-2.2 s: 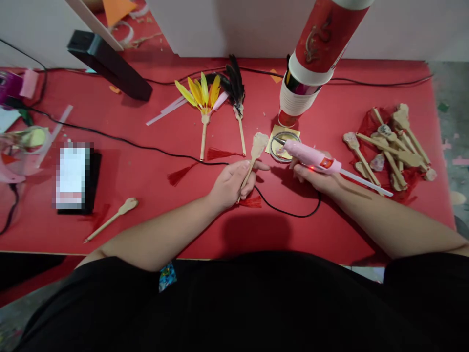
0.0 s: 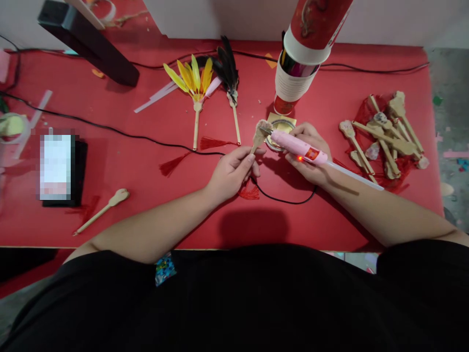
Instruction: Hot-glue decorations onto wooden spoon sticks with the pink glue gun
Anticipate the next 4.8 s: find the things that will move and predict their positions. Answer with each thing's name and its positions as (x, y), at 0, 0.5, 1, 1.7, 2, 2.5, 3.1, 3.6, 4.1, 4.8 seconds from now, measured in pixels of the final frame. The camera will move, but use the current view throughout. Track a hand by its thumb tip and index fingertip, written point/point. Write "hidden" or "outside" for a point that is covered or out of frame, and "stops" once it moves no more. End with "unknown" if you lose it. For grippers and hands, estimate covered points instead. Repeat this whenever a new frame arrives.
wooden spoon stick with red tassel: (257, 142) (256, 145) (257, 144) (256, 142) (255, 142) (256, 141) (248, 138) (252, 142) (257, 144) (259, 146)
pink glue gun: (299, 148) (300, 146) (300, 145) (298, 146) (298, 148) (299, 147) (303, 145) (309, 148) (291, 169) (291, 169)
left hand: (258, 154)/(264, 158) (260, 158)/(265, 153) (261, 158)/(266, 151) (260, 156)/(265, 150) (260, 157)/(265, 149) (260, 156)/(264, 147) (251, 148)/(258, 151) (255, 151)/(260, 156) (259, 156)/(261, 161) (261, 158)/(262, 162)
right hand: (280, 155)/(281, 153) (281, 155)/(277, 150) (281, 157)/(279, 153) (278, 157)/(277, 152) (276, 158)/(276, 153) (278, 157)/(281, 155) (286, 154)/(294, 155) (298, 160)/(295, 149) (339, 75)/(351, 83) (302, 63)/(309, 79)

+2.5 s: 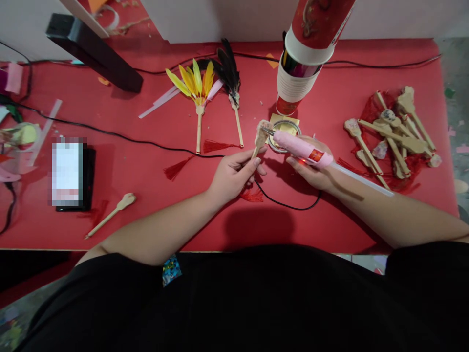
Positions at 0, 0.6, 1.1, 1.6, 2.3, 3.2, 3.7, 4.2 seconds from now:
pink glue gun: (303, 149) (307, 147) (314, 149) (294, 171) stops
left hand: (263, 158)/(267, 148) (254, 150)/(261, 153) (257, 153)/(263, 157) (262, 158)/(265, 163) stops
right hand: (282, 158)/(284, 156) (290, 155)/(298, 156) (303, 161)/(298, 149) (344, 72)/(357, 80) (305, 61)/(312, 77) (302, 59)/(305, 76) (298, 61)/(303, 77) (294, 63)/(299, 71)

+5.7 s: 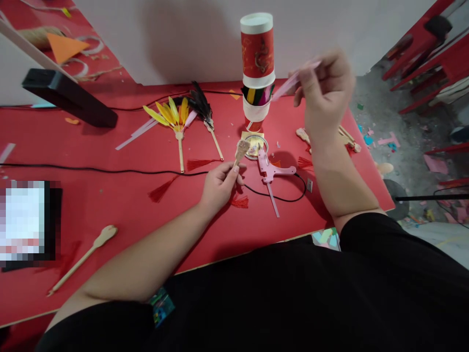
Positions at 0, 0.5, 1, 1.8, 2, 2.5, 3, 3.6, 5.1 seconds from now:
wooden spoon stick with red tassel: (239, 156) (227, 155) (227, 156) (223, 153) (232, 156) (246, 163) (245, 163) stops
pink feather: (295, 79) (246, 148) (244, 146) (248, 140) (267, 113) (254, 120) (255, 118) (256, 118) (252, 121)
left hand: (241, 165)/(244, 169) (246, 167)/(240, 171) (245, 167)/(237, 176) (242, 163)/(237, 170) (237, 160)/(243, 161) (248, 172)/(251, 173) (249, 171)/(250, 173) (249, 170)/(251, 170) (243, 168)/(250, 169)
right hand: (301, 69)/(300, 74) (240, 136)/(248, 136) (245, 131)/(247, 133) (228, 165)/(238, 155) (241, 146)/(248, 136) (244, 154)/(247, 140) (247, 147)/(247, 140) (248, 144)/(248, 135) (235, 152)/(245, 135)

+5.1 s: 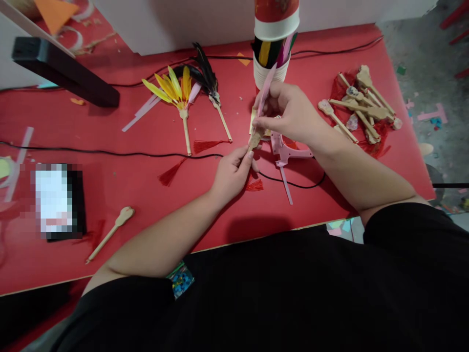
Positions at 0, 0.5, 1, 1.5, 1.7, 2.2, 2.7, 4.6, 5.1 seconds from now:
wooden spoon stick with red tassel: (254, 143) (254, 144) (254, 142) (252, 141) (252, 141) (252, 142) (253, 143) (251, 152) (252, 157)
pink feather: (266, 90) (267, 91) (274, 92) (273, 94) (273, 92) (263, 94) (264, 93) (257, 106) (255, 111)
left hand: (255, 150)/(262, 151) (256, 150)/(262, 151) (255, 149)/(262, 149) (255, 148)/(260, 147) (256, 149)/(261, 147) (254, 148)/(262, 151) (256, 150)/(263, 152) (251, 147)/(257, 154) (257, 147)/(257, 161)
right hand: (245, 130)/(257, 109) (249, 133)/(263, 111) (245, 133)/(263, 114) (244, 129)/(260, 114) (244, 131)/(261, 114) (243, 126)/(259, 114) (243, 130)/(260, 111) (238, 137)/(252, 130) (242, 143)/(255, 138)

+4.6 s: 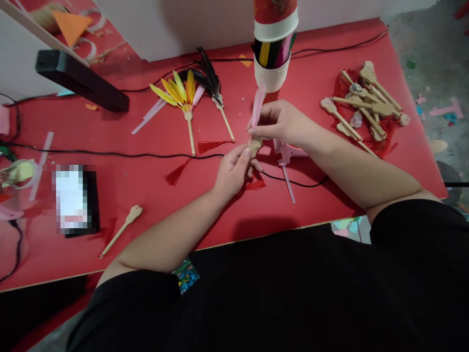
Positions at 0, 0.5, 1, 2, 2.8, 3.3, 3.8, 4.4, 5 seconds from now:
wooden spoon stick with red tassel: (253, 152) (254, 156) (253, 157) (250, 157) (252, 155) (252, 155) (252, 155) (246, 154) (241, 154)
pink feather: (257, 106) (256, 110) (253, 111) (248, 112) (248, 113) (250, 113) (251, 115) (233, 108) (221, 104)
pink feather: hidden hidden hidden hidden hidden (288, 48) (286, 58) outside (256, 130)
left hand: (253, 146)/(259, 153) (258, 146)/(259, 160) (258, 147)/(254, 167) (254, 147)/(254, 164) (262, 150)/(259, 157) (262, 153)/(259, 159) (262, 155)/(259, 158) (261, 152)/(257, 151) (260, 148)/(250, 155)
right hand: (239, 136)/(253, 130) (244, 143)/(257, 137) (245, 143)/(256, 138) (249, 119)/(268, 121) (263, 54)/(279, 55) (275, 46)/(286, 54) (269, 67)/(274, 57) (315, 15)/(306, 31) (244, 135)/(256, 125)

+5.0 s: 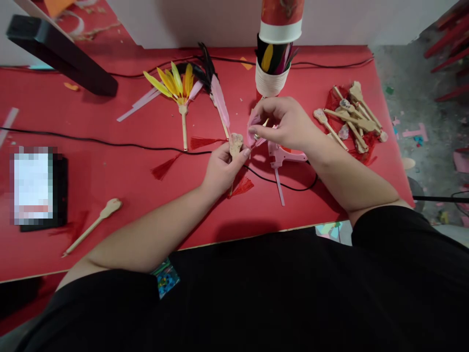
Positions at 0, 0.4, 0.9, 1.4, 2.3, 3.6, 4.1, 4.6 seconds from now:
pink feather: (220, 102) (205, 102) (207, 104) (211, 103) (216, 106) (229, 103) (238, 104) (241, 104)
pink feather: (253, 132) (237, 124) (239, 126) (241, 127) (244, 129) (253, 131) (258, 135) (260, 135)
pink feather: (261, 142) (270, 115) (290, 57) (321, 56) (291, 66) (279, 68) stops
left hand: (255, 150)/(244, 156) (246, 142)/(236, 153) (248, 144)/(236, 155) (249, 146)/(237, 156) (250, 150)/(238, 158) (250, 151)/(241, 158) (253, 155)/(248, 157) (257, 155)/(250, 154)
right hand: (241, 135)/(253, 127) (253, 147)/(257, 144) (274, 81)/(285, 80) (302, 53)/(300, 68) (267, 74)/(281, 81) (263, 175)/(264, 172) (262, 169)/(270, 171) (264, 171)/(274, 172)

